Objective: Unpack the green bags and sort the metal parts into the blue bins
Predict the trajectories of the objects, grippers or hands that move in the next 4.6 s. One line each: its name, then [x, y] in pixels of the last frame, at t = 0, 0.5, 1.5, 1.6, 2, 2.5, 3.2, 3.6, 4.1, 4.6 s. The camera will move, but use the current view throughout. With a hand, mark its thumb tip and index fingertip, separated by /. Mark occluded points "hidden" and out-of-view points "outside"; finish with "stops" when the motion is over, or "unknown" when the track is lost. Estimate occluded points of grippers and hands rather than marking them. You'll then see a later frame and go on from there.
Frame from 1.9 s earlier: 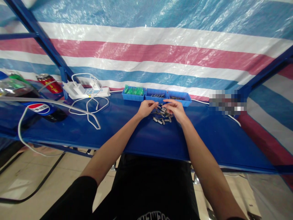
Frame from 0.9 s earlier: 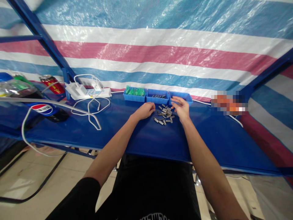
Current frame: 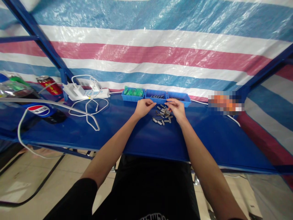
left hand: [157, 104]/[154, 106] [158, 105]/[156, 103] [159, 106]/[157, 104] [159, 105]/[157, 104] [160, 106]/[159, 108] [155, 112]/[158, 113] [153, 110]/[154, 110] [162, 109]/[159, 107] [159, 103]/[157, 103] [160, 106]/[156, 102]
right hand: [166, 104]/[166, 101] [164, 105]/[163, 102] [162, 107]/[162, 103] [162, 107]/[162, 104] [162, 106]/[162, 105] [173, 102]/[174, 97] [170, 102]/[170, 100] [165, 105]/[164, 103] [163, 106]/[162, 104] [162, 107]/[161, 103]

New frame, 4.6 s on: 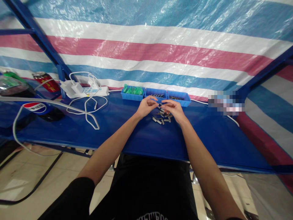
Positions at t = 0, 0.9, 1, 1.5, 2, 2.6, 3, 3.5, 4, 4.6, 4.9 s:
small dark metal pin: hidden hidden hidden [159, 107] [160, 105] [160, 107] [168, 101] hidden hidden hidden hidden
left hand: [160, 105]/[156, 101] [158, 115]/[160, 113] [157, 114]/[159, 113] [159, 109]/[158, 106] [160, 106]/[159, 100] [160, 108]/[159, 100] [160, 114]/[161, 113] [157, 115]/[158, 115] [155, 111]/[157, 113] [158, 106]/[157, 101] [160, 107]/[157, 102]
right hand: [162, 106]/[161, 102] [173, 100]/[174, 96] [174, 100]/[175, 95] [171, 101]/[170, 99] [165, 104]/[163, 103] [162, 107]/[161, 105] [169, 102]/[169, 99] [169, 102]/[171, 95] [169, 102]/[170, 96] [167, 103]/[167, 99] [165, 104]/[165, 101]

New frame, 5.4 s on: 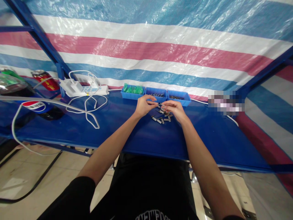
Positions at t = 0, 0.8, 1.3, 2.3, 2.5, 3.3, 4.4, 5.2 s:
left hand: [159, 106]/[156, 101] [157, 112]/[156, 113] [158, 108]/[158, 105] [160, 108]/[158, 100] [160, 108]/[158, 100] [154, 117]/[157, 111] [160, 106]/[159, 103] [161, 101]/[157, 108]
right hand: [163, 107]/[162, 104] [173, 100]/[176, 94] [170, 102]/[169, 98] [162, 106]/[162, 104] [161, 107]/[161, 105] [171, 100]/[173, 95] [166, 103]/[166, 100] [161, 107]/[161, 105]

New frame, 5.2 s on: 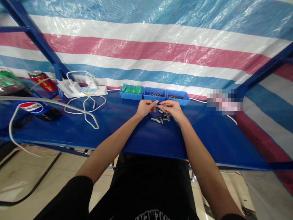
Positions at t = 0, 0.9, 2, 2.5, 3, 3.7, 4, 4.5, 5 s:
left hand: [160, 101]/[156, 107] [161, 111]/[162, 112] [159, 104]/[158, 101] [160, 106]/[158, 101] [159, 108]/[160, 108] [158, 111]/[159, 110] [163, 114]/[166, 113] [160, 113]/[165, 110] [158, 112]/[160, 113]
right hand: [160, 107]/[160, 105] [171, 98]/[172, 96] [162, 107]/[162, 104] [162, 107]/[162, 105] [166, 103]/[166, 101] [171, 100]/[172, 97] stops

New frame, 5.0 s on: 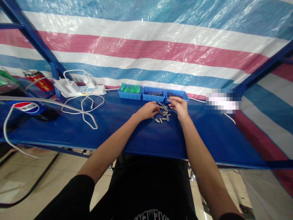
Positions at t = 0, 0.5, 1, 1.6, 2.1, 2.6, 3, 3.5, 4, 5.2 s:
left hand: [157, 112]/[159, 112] [159, 104]/[158, 104] [157, 108]/[156, 106] [159, 109]/[159, 108] [159, 105]/[154, 111] [158, 108]/[157, 110] [157, 108]/[155, 108] [156, 113]/[157, 114] [156, 112]/[156, 113] [152, 114]/[153, 114]
right hand: [169, 100]/[170, 98] [164, 103]/[164, 101] [162, 106]/[160, 104] [161, 107]/[160, 106] [161, 107]/[160, 106] [161, 106]/[161, 105] [163, 104]/[163, 103] [172, 99]/[173, 94] [170, 99]/[170, 97] [168, 101]/[166, 100]

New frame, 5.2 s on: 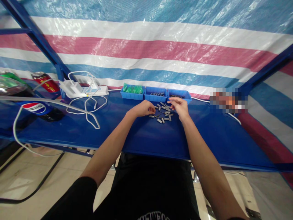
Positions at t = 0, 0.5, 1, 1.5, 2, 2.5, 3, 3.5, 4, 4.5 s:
left hand: [154, 114]/[155, 114] [156, 117]/[159, 115] [157, 114]/[160, 114] [156, 109]/[162, 107] [161, 101]/[158, 101] [162, 106]/[160, 102] [160, 107]/[160, 105] [162, 115]/[166, 116] [162, 117]/[161, 117] [156, 115]/[157, 116]
right hand: [170, 101]/[168, 100] [166, 105]/[164, 104] [165, 105]/[164, 104] [165, 106]/[163, 104] [163, 109]/[162, 103] [164, 106]/[163, 104] [165, 103]/[165, 101] [171, 99]/[174, 93] stops

